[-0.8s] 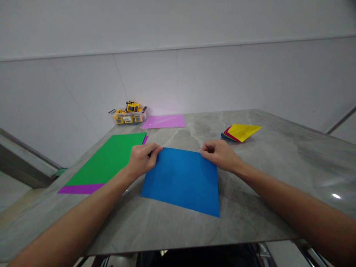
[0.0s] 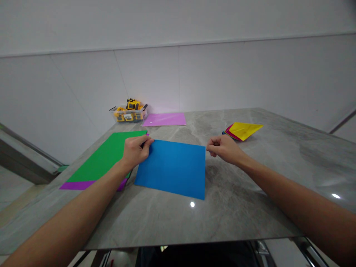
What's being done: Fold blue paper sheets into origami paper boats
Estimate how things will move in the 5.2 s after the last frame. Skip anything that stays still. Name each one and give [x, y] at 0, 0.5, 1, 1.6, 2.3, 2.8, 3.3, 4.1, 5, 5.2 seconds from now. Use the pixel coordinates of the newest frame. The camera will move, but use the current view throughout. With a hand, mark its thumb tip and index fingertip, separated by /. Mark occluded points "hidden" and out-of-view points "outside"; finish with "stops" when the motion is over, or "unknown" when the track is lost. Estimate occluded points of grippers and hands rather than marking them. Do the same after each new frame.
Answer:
blue paper sheet: [175, 167] [192, 176] [182, 195] [189, 185] [201, 166] [213, 192] [216, 200] [212, 202] [201, 191] [198, 188]
left hand: [150, 138]/[149, 144] [167, 148]/[166, 154] [180, 164]/[182, 166] [169, 157]/[168, 160] [157, 142]/[156, 148] [181, 163]/[175, 171] [184, 167]/[176, 177] [183, 162]/[179, 171] [176, 157]/[172, 165] [173, 156]/[170, 163]
right hand: [210, 147]/[211, 152] [195, 153]/[194, 151] [184, 166]/[188, 169] [192, 158]/[194, 162] [208, 145]/[210, 149] [191, 157]/[189, 158] [187, 165]/[185, 167] [188, 160]/[187, 164] [194, 157]/[193, 161] [196, 155]/[196, 160]

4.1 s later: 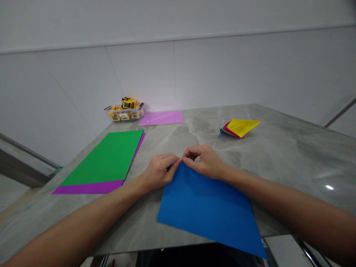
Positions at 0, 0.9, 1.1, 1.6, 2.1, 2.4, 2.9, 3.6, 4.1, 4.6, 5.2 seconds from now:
blue paper sheet: [210, 202] [199, 191] [196, 188] [186, 177] [180, 168] [179, 167] [178, 157] [212, 189] [206, 205] [205, 203] [192, 188]
left hand: [180, 162]/[176, 171] [172, 157]/[169, 165] [169, 156]/[167, 163] [159, 150]/[158, 156] [153, 145]/[152, 151] [153, 144]/[151, 152] [152, 141]/[151, 149] [182, 166]/[182, 167] [179, 164]/[180, 166] [177, 163]/[178, 164] [166, 156]/[168, 158]
right hand: [184, 160]/[184, 163] [191, 156]/[190, 160] [193, 154]/[193, 159] [199, 149]/[200, 153] [205, 142]/[207, 146] [207, 142]/[209, 146] [216, 132]/[216, 136] [189, 160]/[188, 162] [189, 161]/[188, 164] [188, 160]/[188, 164] [193, 156]/[193, 159]

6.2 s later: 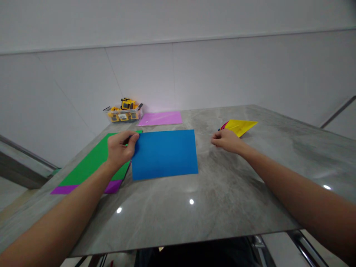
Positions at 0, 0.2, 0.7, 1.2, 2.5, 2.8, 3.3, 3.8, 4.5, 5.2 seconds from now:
blue paper sheet: [165, 154] [175, 159] [181, 180] [176, 190] [190, 173] [195, 163] [203, 180] [211, 197] [206, 202] [201, 194]
left hand: [140, 137]/[140, 142] [150, 141]/[149, 145] [168, 154]/[167, 154] [176, 161]/[177, 160] [159, 151]/[158, 154] [153, 142]/[152, 147] [175, 160]/[166, 168] [180, 166]/[177, 173] [176, 163]/[169, 174] [171, 160]/[166, 171]
right hand: [212, 141]/[214, 144] [208, 134]/[206, 135] [187, 157]/[187, 159] [182, 162]/[183, 165] [196, 148]/[195, 151] [203, 142]/[202, 145] [189, 149]/[186, 149] [181, 160]/[181, 163] [181, 158]/[180, 162] [185, 155]/[184, 159]

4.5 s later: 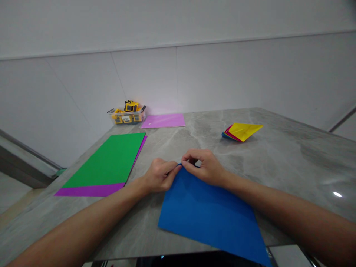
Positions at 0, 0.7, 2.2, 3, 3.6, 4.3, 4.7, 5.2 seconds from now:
blue paper sheet: [210, 210] [205, 202] [163, 147] [186, 170] [192, 165] [171, 192] [177, 194] [184, 184]
left hand: [179, 168]/[171, 180] [174, 165]/[168, 176] [137, 138]/[124, 154] [154, 148]/[153, 153] [145, 138]/[148, 138] [174, 157]/[176, 160] [173, 159]/[174, 163] [168, 156]/[168, 160]
right hand: [184, 163]/[183, 167] [188, 159]/[187, 164] [213, 137]/[214, 141] [206, 144]/[206, 149] [209, 138]/[210, 145] [188, 158]/[185, 161] [192, 158]/[188, 160] [198, 151]/[193, 152]

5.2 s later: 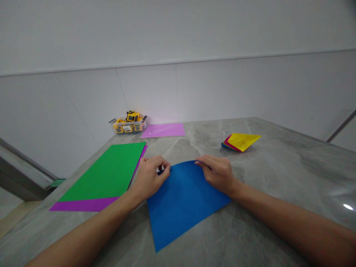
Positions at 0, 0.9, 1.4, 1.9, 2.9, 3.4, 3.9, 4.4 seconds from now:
blue paper sheet: [185, 198] [197, 183] [198, 175] [194, 167] [209, 212] [189, 190] [180, 182] [180, 172]
left hand: [168, 168]/[169, 171] [164, 164]/[164, 169] [159, 159]/[159, 163] [162, 156]/[163, 159] [181, 175]/[173, 187] [164, 164]/[154, 178] [154, 159]/[141, 172] [155, 153]/[152, 160]
right hand: [198, 162]/[193, 163] [211, 150]/[206, 153] [216, 145]/[212, 147] [214, 145]/[212, 148] [188, 168]/[189, 173] [199, 160]/[199, 163] [208, 156]/[210, 161] [200, 156]/[200, 158]

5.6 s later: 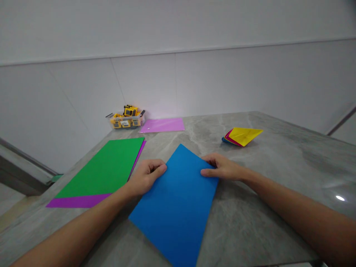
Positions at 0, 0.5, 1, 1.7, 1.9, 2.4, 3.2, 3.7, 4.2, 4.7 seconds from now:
blue paper sheet: [179, 200] [190, 174] [197, 160] [186, 170] [187, 174] [190, 176] [195, 182] [195, 183] [195, 182] [193, 181]
left hand: [170, 168]/[162, 179] [171, 168]/[172, 163] [172, 166]/[177, 162] [169, 151]/[178, 157] [178, 156]/[182, 151] [188, 172]/[186, 162] [177, 177]/[178, 176] [177, 181]/[177, 179] [177, 181]/[179, 174] [179, 180]/[179, 175]
right hand: [201, 173]/[200, 175] [200, 158]/[194, 151] [203, 159]/[200, 146] [194, 188]/[186, 149] [192, 203]/[178, 162] [193, 188]/[181, 165] [193, 188]/[179, 178] [192, 192]/[178, 177] [191, 191]/[177, 176] [187, 186]/[178, 167]

